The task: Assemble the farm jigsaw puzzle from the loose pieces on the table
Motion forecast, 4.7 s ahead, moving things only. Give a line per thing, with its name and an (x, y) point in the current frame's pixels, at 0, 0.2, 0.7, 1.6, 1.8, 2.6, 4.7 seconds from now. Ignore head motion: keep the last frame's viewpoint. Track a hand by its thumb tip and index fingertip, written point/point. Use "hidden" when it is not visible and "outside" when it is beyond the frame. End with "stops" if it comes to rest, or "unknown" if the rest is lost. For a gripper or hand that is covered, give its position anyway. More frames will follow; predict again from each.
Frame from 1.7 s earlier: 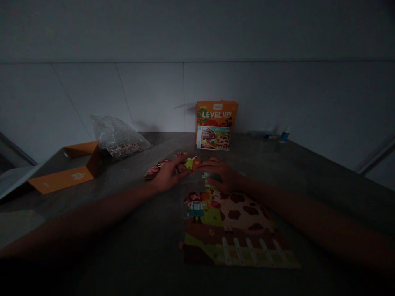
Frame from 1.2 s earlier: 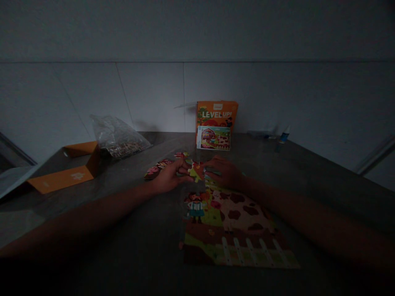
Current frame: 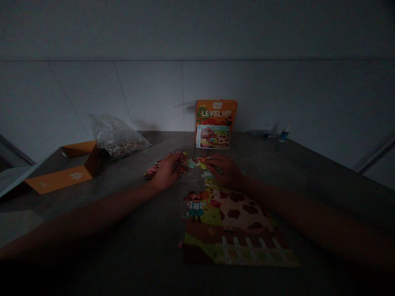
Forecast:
yellow-green and orange puzzle piece: (203, 162) (213, 163) (212, 163) hidden hidden hidden hidden
mint puzzle piece with red stripe: hidden hidden hidden (195, 175) (196, 170) (212, 163) (211, 164)
left hand: (182, 165)/(186, 161) (175, 167)/(181, 159) (185, 170)/(178, 169) (192, 173)/(195, 168) (184, 163)/(189, 159) (187, 176)/(181, 174) (188, 177)/(194, 176)
right hand: (209, 167)/(201, 163) (214, 158)/(211, 159) (215, 161)/(214, 161) (201, 180)/(197, 178) (204, 167)/(204, 173) (217, 161)/(218, 167) unknown

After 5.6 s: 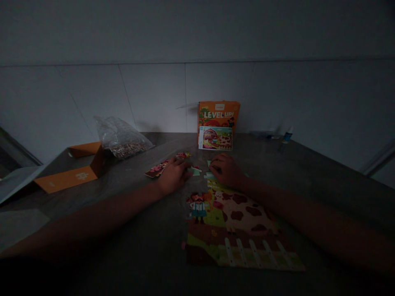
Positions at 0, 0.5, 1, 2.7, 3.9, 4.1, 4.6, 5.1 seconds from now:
mint and yellow puzzle piece: (194, 171) (194, 170) (196, 171) (215, 164) hidden hidden hidden hidden
barn puzzle piece with crossed window: (183, 155) (183, 155) (183, 155) (186, 156) (199, 166) (199, 166) (198, 168) (199, 170)
left hand: (191, 173)/(190, 169) (189, 174)/(187, 172) (190, 168)/(193, 166) (187, 157)/(185, 156) (195, 167)/(195, 163) (196, 168)/(194, 164) (191, 164)/(194, 167) (192, 166)/(194, 169)
right hand: (211, 167)/(210, 170) (211, 166)/(209, 168) (205, 177)/(199, 165) (221, 162)/(221, 157) (207, 170)/(205, 165) (202, 170)/(209, 178) (205, 169)/(210, 175) (205, 173)/(212, 178)

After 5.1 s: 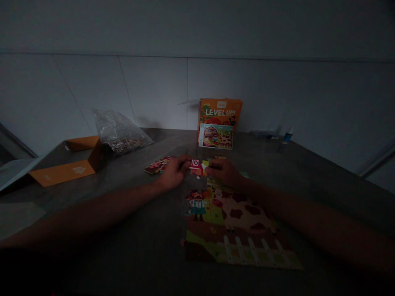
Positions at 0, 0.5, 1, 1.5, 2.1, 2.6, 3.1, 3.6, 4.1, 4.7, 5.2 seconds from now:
barn puzzle piece with crossed window: (199, 167) (199, 179) (199, 182) (198, 182) (198, 182) (198, 182) hidden hidden hidden hidden hidden
left hand: (192, 163)/(194, 167) (201, 176)/(193, 180) (196, 176)/(195, 181) (196, 176)/(194, 181) (196, 177)/(194, 182) (194, 180)/(196, 179) (198, 189)/(206, 190) (196, 192)/(205, 194) (196, 193)/(203, 197) stops
right hand: (205, 170)/(212, 175) (203, 184)/(215, 183) (204, 177)/(205, 178) (203, 179)/(204, 179) (203, 179)/(205, 180) (203, 180)/(203, 180) (206, 170)/(207, 173) (205, 180)/(207, 182) stops

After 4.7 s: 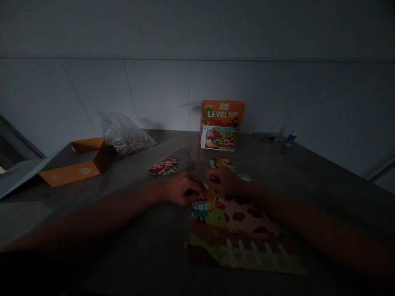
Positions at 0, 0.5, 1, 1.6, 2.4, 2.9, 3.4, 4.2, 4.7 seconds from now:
red puzzle piece with white trim: hidden hidden hidden hidden hidden hidden (171, 162) (199, 176) (200, 181)
left hand: (198, 194)/(206, 199) (198, 195)/(206, 200) (198, 194)/(204, 200) (198, 195)/(205, 200) (179, 167)/(181, 157) (174, 166)/(175, 161) (173, 166)/(173, 157) (192, 183)/(201, 172) (195, 186)/(204, 181)
right hand: (209, 184)/(211, 184) (208, 183)/(211, 183) (208, 183)/(210, 183) (208, 182)/(210, 183) (210, 180)/(211, 181) (215, 168)/(217, 170) (212, 171)/(214, 174) (206, 187)/(204, 184) (206, 183)/(211, 187)

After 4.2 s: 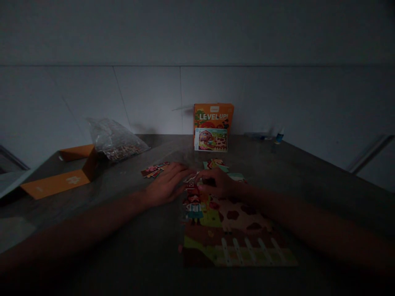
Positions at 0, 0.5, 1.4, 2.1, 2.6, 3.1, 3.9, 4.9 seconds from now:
red puzzle piece with white trim: (193, 178) (193, 183) (192, 176) (194, 170) (193, 173) hidden hidden hidden
red, blue and yellow striped puzzle piece: hidden hidden hidden hidden (184, 166) (194, 169) hidden hidden
red patterned puzzle piece: hidden hidden hidden hidden hidden hidden (184, 176) (193, 171)
left hand: (185, 185)/(193, 174) (188, 188)/(197, 183) (186, 186)/(191, 169) (170, 167)/(166, 160) (178, 174)/(179, 160) (167, 166)/(157, 164) (184, 184)/(188, 165) (168, 167)/(159, 170)
right hand: (199, 188)/(198, 185) (199, 185)/(205, 188) (199, 179)/(202, 183) (203, 170)/(202, 174) (203, 181)/(190, 171) (204, 176)/(196, 167) (201, 193)/(185, 177) (200, 179)/(193, 169)

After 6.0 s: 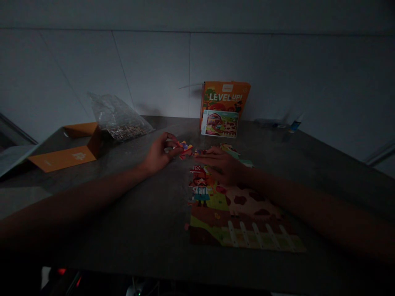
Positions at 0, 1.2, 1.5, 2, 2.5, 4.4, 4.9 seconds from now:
red and orange puzzle piece: (183, 150) (198, 155) (198, 154) hidden hidden hidden hidden
pink puzzle piece: hidden hidden (164, 146) (186, 160) (200, 151) hidden hidden
mint puzzle piece with barn roof: (171, 155) (171, 155) (171, 155) (172, 152) (173, 151) (216, 147) (208, 151)
left hand: (184, 150)/(176, 144) (167, 163)/(166, 155) (174, 151)/(165, 150) (186, 143)/(188, 152) (172, 156)/(172, 147) (206, 160)/(210, 157) (184, 153)/(185, 154)
right hand: (209, 168)/(194, 161) (212, 161)/(202, 154) (213, 160)/(202, 155) (210, 177)/(189, 163) (207, 164)/(200, 149) (221, 143)/(218, 142) (212, 150)/(210, 147)

